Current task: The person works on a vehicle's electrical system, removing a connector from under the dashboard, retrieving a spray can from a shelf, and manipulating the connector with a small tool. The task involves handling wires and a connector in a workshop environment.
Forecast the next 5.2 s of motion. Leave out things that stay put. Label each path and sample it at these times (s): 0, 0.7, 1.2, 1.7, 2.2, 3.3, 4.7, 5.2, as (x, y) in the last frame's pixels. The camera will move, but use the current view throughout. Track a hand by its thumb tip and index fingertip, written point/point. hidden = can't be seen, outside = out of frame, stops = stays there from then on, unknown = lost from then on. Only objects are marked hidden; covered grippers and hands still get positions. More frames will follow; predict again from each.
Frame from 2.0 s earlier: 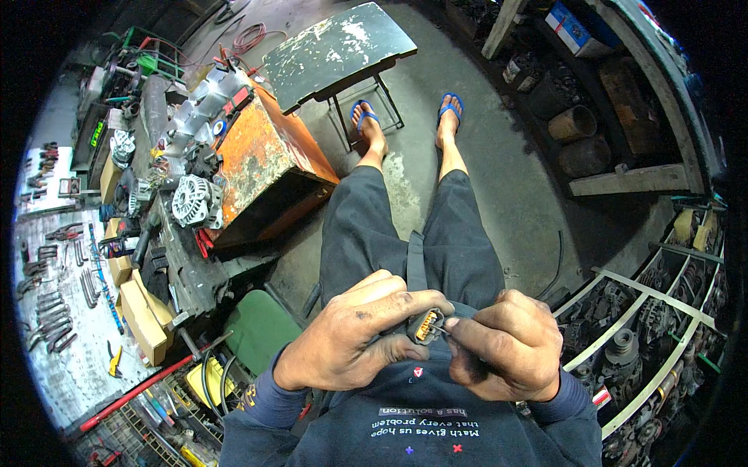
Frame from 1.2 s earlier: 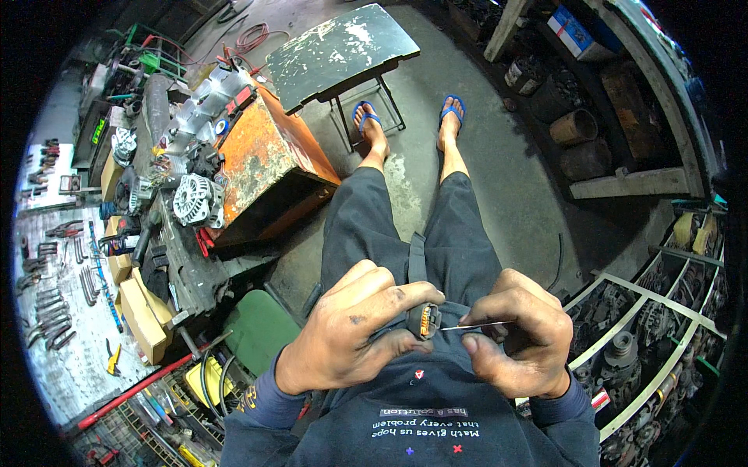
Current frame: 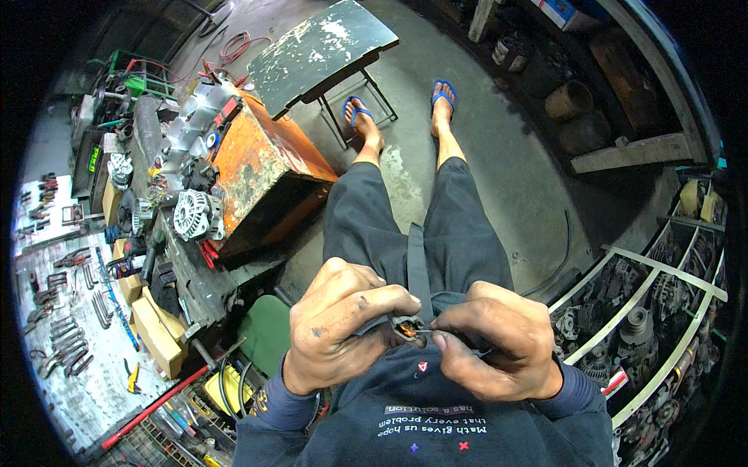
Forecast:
small black and orange electrical connector: (408, 329) (410, 323) (411, 316) (385, 261) (393, 285) (390, 295) (358, 291) (381, 294)
thin metal pick tool: (430, 333) (436, 318) (441, 319) (478, 249) (417, 303) (430, 297) (414, 254) (416, 257)
left hand: (415, 334)/(414, 298) (397, 314)/(418, 300) (407, 323)/(419, 291) (396, 284)/(389, 251) (415, 303)/(385, 265) (404, 301)/(386, 274) (389, 306)/(352, 273) (370, 295)/(400, 284)
right hand: (441, 341)/(440, 325) (442, 328)/(442, 319) (441, 333)/(438, 323) (481, 253)/(477, 245) (425, 326)/(427, 302) (428, 301)/(429, 289) (439, 276)/(420, 266) (434, 264)/(428, 251)

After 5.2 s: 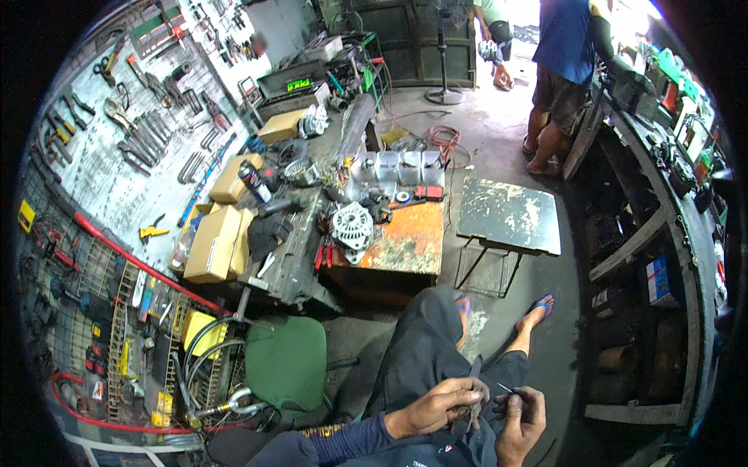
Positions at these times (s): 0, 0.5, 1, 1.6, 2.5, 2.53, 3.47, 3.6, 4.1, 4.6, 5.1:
small black and orange electrical connector: (477, 395) (476, 336) (560, 209) (598, 133) (458, 75) (448, 77) hidden hidden hidden (370, 100) (465, 95)
thin metal pick tool: (506, 389) hidden hidden hidden (497, 53) (488, 53) hidden hidden hidden hidden hidden
needle-nose pliers with black and orange handles: hidden hidden hidden hidden (263, 41) (263, 41) (263, 41) (263, 41) (268, 38) (332, 29) (444, 48)
left hand: (476, 390)/(487, 397) (473, 330)/(484, 338) (551, 193)/(560, 202) (595, 127)/(602, 135) (445, 71)/(450, 73) (439, 74)/(444, 76) (336, 114)/(342, 108) (335, 126)/(344, 119) (370, 144)/(375, 146) (365, 97)/(366, 104) (460, 97)/(460, 102)
right hand: (513, 398)/(515, 390) (490, 328)/(492, 321) (570, 185)/(568, 171) (633, 132)/(627, 126) (498, 54)/(491, 53) (491, 55)/(483, 54) (281, 50)/(283, 53) (275, 50)/(276, 51) (266, 48)/(269, 49) (330, 34)/(320, 43) (459, 75)/(448, 78)

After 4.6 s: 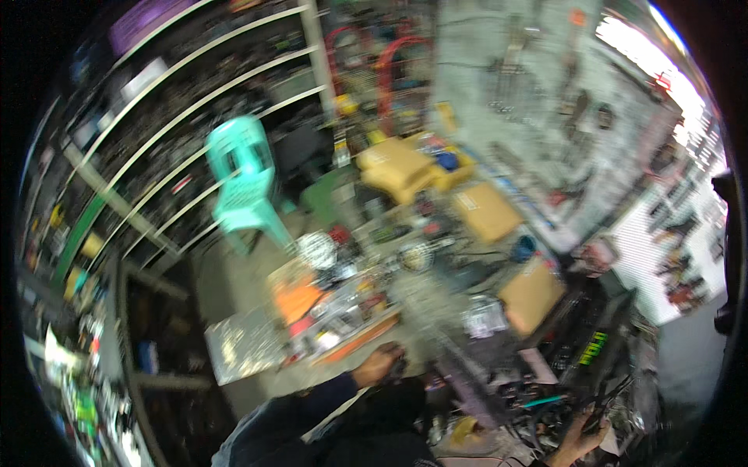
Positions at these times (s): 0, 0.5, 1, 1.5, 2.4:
small black and orange electrical connector: (397, 367) (262, 401) (144, 355) (157, 295) (237, 235)
needle-nose pliers with black and orange handles: (595, 417) (262, 426) (128, 342) (148, 275) (225, 247)
left hand: (403, 363)/(401, 361) (257, 385)/(265, 390) (143, 352)/(148, 350) (154, 291)/(160, 297) (234, 235)/(240, 237)
right hand: (607, 414)/(605, 389) (277, 433)/(292, 428) (143, 361)/(144, 349) (159, 293)/(166, 291) (223, 253)/(228, 262)

